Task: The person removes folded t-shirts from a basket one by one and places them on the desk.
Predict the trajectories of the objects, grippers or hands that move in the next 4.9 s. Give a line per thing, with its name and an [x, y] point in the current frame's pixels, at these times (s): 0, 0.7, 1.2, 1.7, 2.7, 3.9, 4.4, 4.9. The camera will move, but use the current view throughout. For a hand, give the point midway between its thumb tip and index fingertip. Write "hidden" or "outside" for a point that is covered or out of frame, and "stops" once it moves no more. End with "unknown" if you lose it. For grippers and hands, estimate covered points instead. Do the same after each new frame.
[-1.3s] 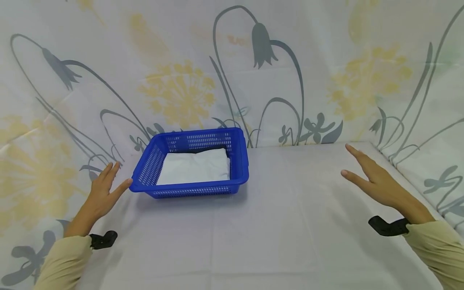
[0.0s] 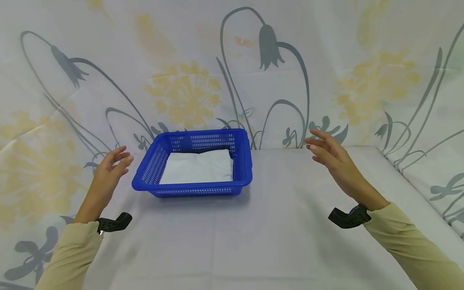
left hand: [131, 151] [140, 141] [148, 139] [160, 142] [171, 155] [173, 163] stops
right hand: [313, 138] [288, 127] [267, 128] [250, 135] [227, 149] [222, 159] [221, 164] [219, 160]

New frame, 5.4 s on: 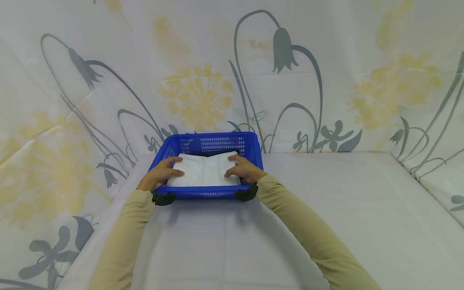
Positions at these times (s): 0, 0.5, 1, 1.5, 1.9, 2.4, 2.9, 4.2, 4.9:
folded white t-shirt: [205, 172] [205, 170] [205, 166] [209, 160] [213, 154] [226, 149] [245, 145] [308, 144] [323, 153]
left hand: [186, 166] [185, 163] [184, 157] [184, 152] [187, 148] [198, 144] [214, 141] [270, 141] [288, 150]
right hand: [229, 167] [230, 164] [231, 157] [236, 152] [242, 145] [254, 140] [275, 139] [342, 138] [353, 145]

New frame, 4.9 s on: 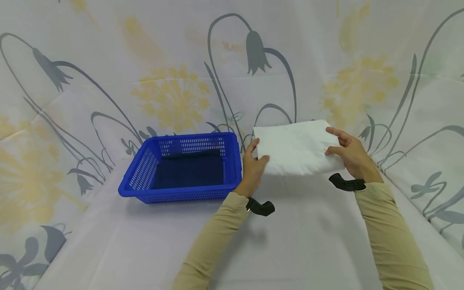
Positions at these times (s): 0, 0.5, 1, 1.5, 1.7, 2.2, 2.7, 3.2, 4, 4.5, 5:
folded white t-shirt: [297, 149] [295, 160] [293, 167] [291, 169] stops
left hand: [266, 147] [268, 156] [266, 164] [265, 167] [265, 169] [265, 169] [267, 173] [273, 180] [266, 181] [243, 173] [215, 168]
right hand: [325, 140] [322, 151] [319, 158] [318, 163] [317, 164] [318, 164] [321, 165] [314, 166] [307, 168] [297, 160] [279, 157]

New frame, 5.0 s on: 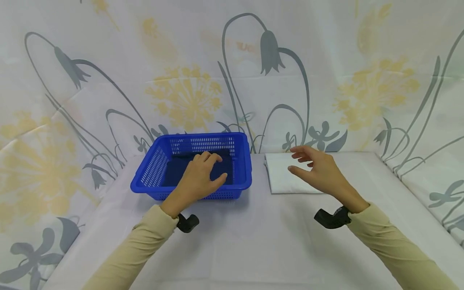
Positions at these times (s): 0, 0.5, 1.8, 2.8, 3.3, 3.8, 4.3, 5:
left hand: [226, 168] [203, 154] [179, 141] [174, 148] [175, 156] [175, 160] [177, 160] [179, 157]
right hand: [291, 159] [267, 152] [231, 146] [224, 149] [225, 153] [223, 158] [221, 157] [218, 157]

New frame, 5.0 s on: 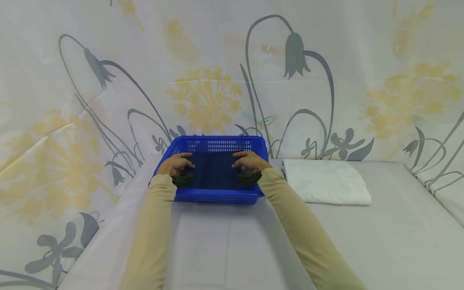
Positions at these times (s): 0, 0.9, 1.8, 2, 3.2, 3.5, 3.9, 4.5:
folded navy t-shirt: [215, 171] [214, 166] [215, 162] [216, 159] [246, 164] [263, 174] [282, 188] [319, 215]
left hand: [196, 159] [190, 152] [192, 144] [194, 142] [212, 146] [226, 156] [243, 168] [275, 193]
right hand: [235, 160] [238, 154] [241, 145] [245, 141] [278, 144] [295, 154] [316, 170] [355, 198]

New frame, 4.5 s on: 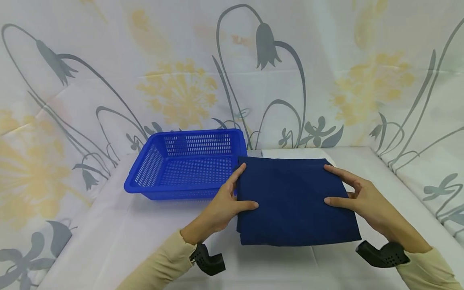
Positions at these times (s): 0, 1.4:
folded navy t-shirt: [294, 201] [327, 230]
left hand: [252, 183] [285, 214]
right hand: [325, 182] [354, 213]

